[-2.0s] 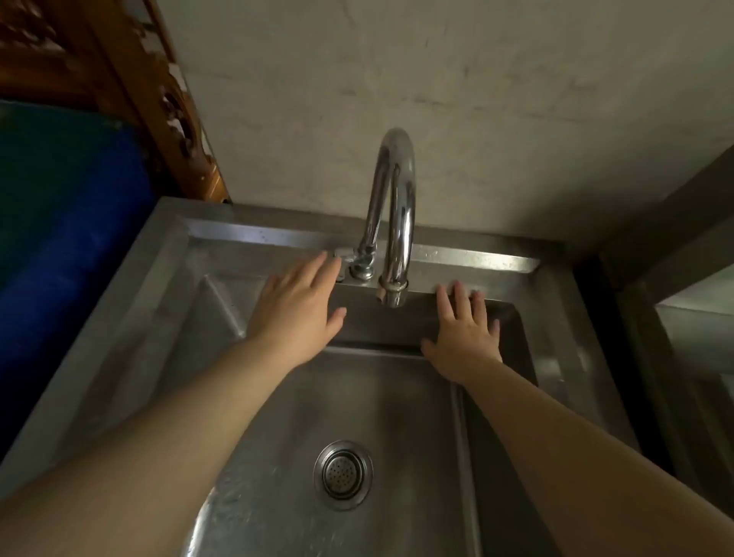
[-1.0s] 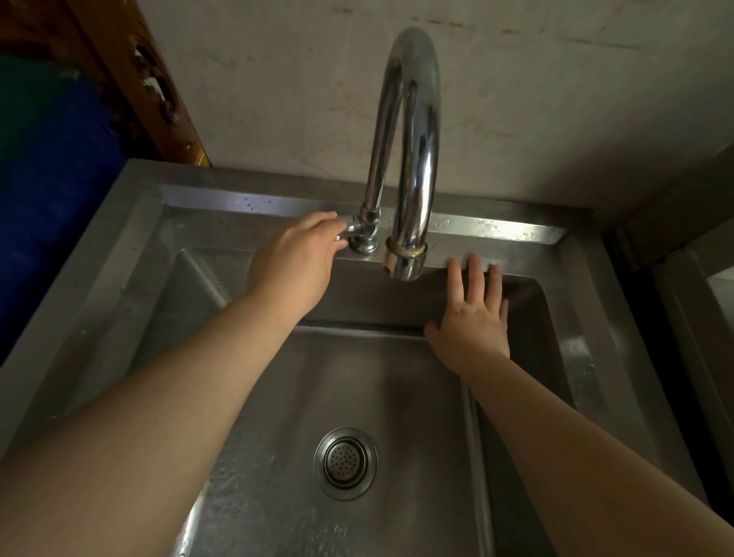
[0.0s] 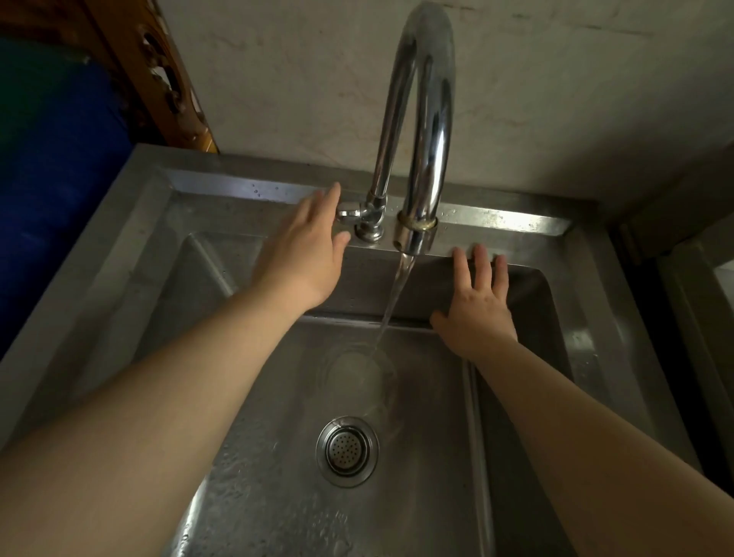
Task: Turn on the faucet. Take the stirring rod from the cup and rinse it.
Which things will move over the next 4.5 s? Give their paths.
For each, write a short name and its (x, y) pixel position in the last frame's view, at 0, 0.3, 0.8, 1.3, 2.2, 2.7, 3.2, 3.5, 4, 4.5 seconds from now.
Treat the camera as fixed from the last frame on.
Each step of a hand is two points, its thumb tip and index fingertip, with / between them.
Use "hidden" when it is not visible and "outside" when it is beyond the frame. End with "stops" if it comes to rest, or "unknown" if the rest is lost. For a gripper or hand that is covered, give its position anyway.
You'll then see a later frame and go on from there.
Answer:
twisted metal stirring rod: hidden hidden hidden hidden hidden hidden hidden hidden (407, 423) (471, 373)
left hand: (342, 230)/(338, 188) (295, 291)/(289, 254) outside unknown
right hand: (437, 311)/(462, 245) (452, 315)/(464, 248) (328, 494)/(332, 445) unknown

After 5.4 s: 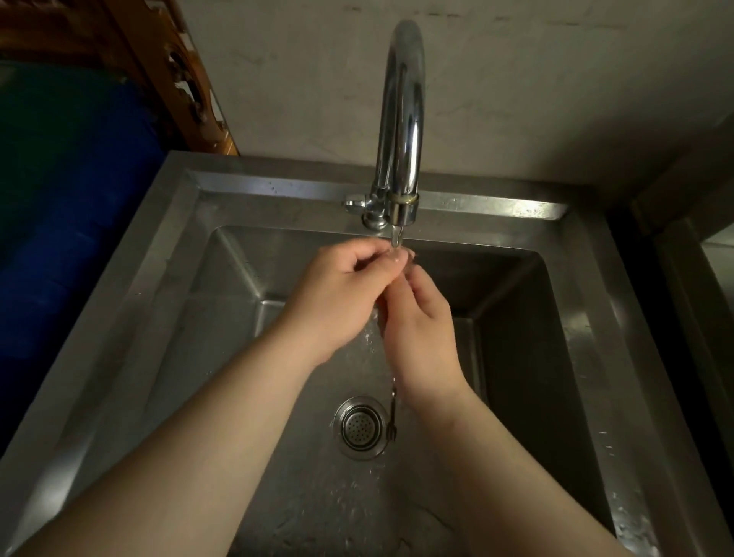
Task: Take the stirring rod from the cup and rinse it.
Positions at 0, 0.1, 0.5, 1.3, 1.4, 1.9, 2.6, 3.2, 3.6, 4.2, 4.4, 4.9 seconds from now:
twisted metal stirring rod: (395, 350) (397, 346) (394, 357) (376, 304) (368, 300) (344, 287) (346, 312) (387, 322) (418, 408) (409, 410) (408, 411) (404, 402)
left hand: (403, 250)/(421, 252) (398, 245)/(419, 253) (384, 259)/(408, 254) (307, 264)/(318, 258) (297, 265)/(308, 259) (253, 265)/(259, 262) (325, 371)/(327, 361) (294, 357)/(300, 359) (266, 367)/(247, 332) (252, 369)/(223, 320) (251, 369)/(223, 319) (209, 346)/(176, 295)
right hand: (387, 263)/(362, 270) (394, 253)/(356, 265) (383, 269)/(361, 292) (357, 293)/(363, 318) (361, 294)/(367, 318) (412, 293)/(413, 308) (357, 252)/(366, 248) (444, 354)/(447, 356) (420, 433)/(411, 434) (418, 455)/(414, 464) (422, 449)/(416, 457) (377, 455)/(368, 458)

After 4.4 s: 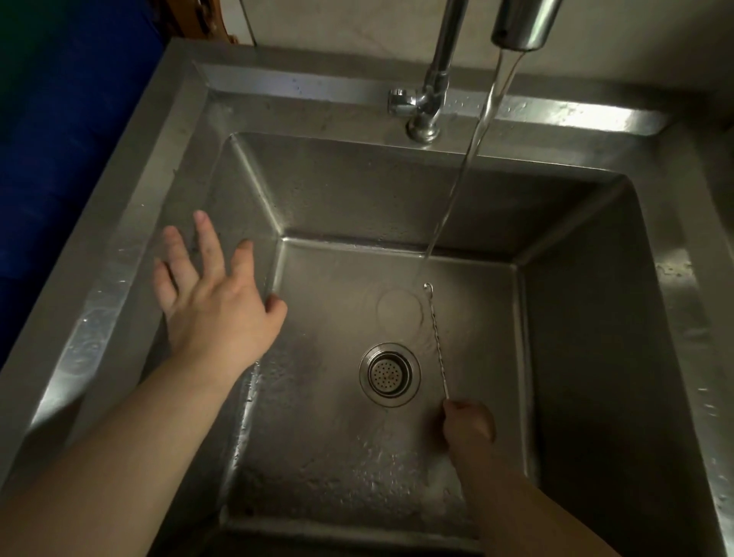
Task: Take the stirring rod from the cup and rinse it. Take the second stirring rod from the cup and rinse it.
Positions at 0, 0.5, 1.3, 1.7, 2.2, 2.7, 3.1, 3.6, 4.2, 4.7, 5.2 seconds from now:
twisted metal stirring rod: hidden hidden outside outside outside outside (74, 301) (541, 276) (531, 286) (474, 247) (469, 273)
left hand: (275, 301)/(241, 243) (227, 263)/(185, 202) unknown
right hand: (455, 399)/(447, 406) (414, 400)/(404, 404) outside outside outside outside (216, 262)/(126, 281) (611, 296)/(598, 287) (523, 333)/(518, 332) (473, 248)/(465, 260) (464, 162)/(432, 212)

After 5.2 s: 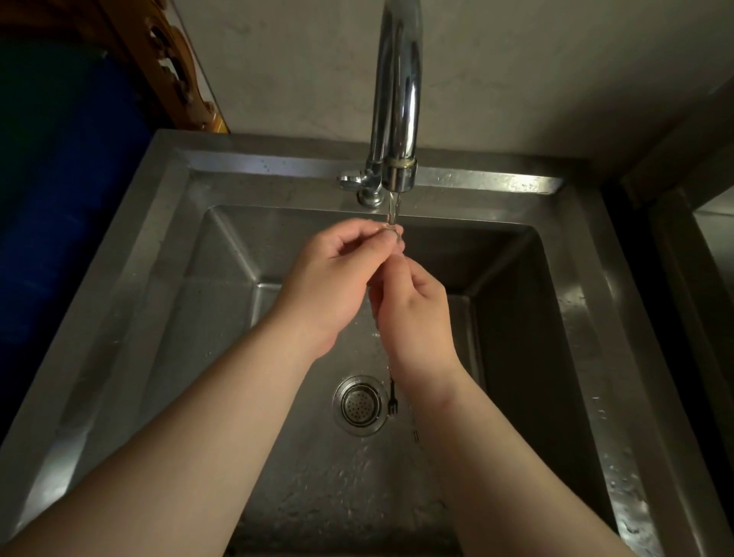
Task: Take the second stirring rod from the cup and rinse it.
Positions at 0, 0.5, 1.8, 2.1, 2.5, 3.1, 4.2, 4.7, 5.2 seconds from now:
twisted metal stirring rod: (390, 327) (384, 287) (354, 283) (348, 287) (343, 303) (336, 287) (382, 402) (370, 388) (370, 388)
left hand: (387, 237)/(403, 233) (385, 236)/(393, 231) (343, 307)/(353, 308) (331, 303)/(349, 329) (336, 336)/(339, 340) (263, 336)/(258, 309) (256, 350)/(228, 313) (255, 351)/(228, 318) (252, 353)/(228, 321)
right hand: (385, 245)/(360, 286) (380, 252)/(359, 285) (369, 222)/(362, 252) (368, 223)/(363, 256) (349, 238)/(349, 253) (411, 272)/(401, 272) (384, 440)/(381, 443) (383, 352)/(378, 353) (370, 223)/(350, 172)

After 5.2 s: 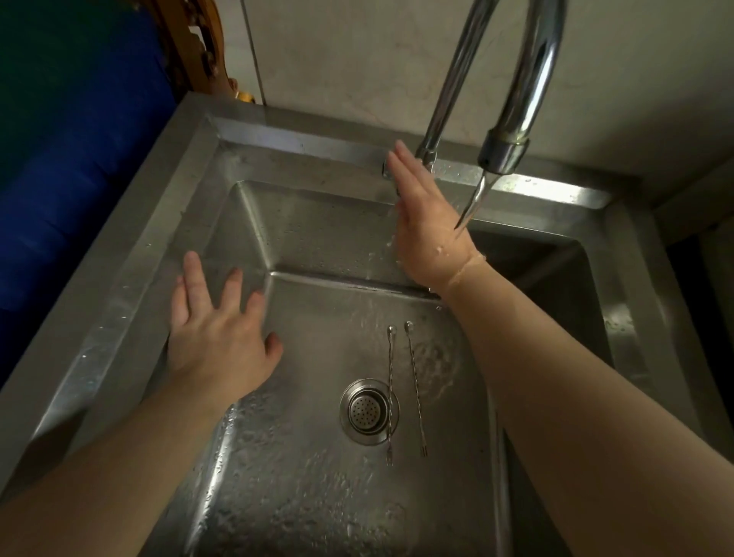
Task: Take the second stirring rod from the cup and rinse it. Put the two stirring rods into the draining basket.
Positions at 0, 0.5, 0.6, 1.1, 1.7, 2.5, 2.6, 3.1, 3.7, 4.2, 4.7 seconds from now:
twisted metal stirring rod: (416, 388) (416, 388) (416, 388) (416, 388) (416, 388) (416, 391) (414, 392) (456, 371) hidden hidden outside
twisted metal stirring rod: (390, 394) (390, 394) (390, 394) (390, 394) (390, 394) (392, 394) (392, 395) (409, 368) hidden hidden outside
left hand: (268, 344)/(244, 307) (275, 340)/(247, 305) (275, 341)/(247, 304) (272, 342)/(247, 305) (284, 331)/(265, 293) (393, 416)/(382, 428) (387, 417)/(381, 429) (394, 409)/(394, 414) unknown
right hand: (415, 215)/(402, 157) (403, 240)/(384, 171) (401, 249)/(383, 184) (403, 263)/(396, 208) (421, 408)/(424, 406) (423, 405)/(423, 412) (422, 409)/(421, 416) (445, 417)/(445, 424) unknown

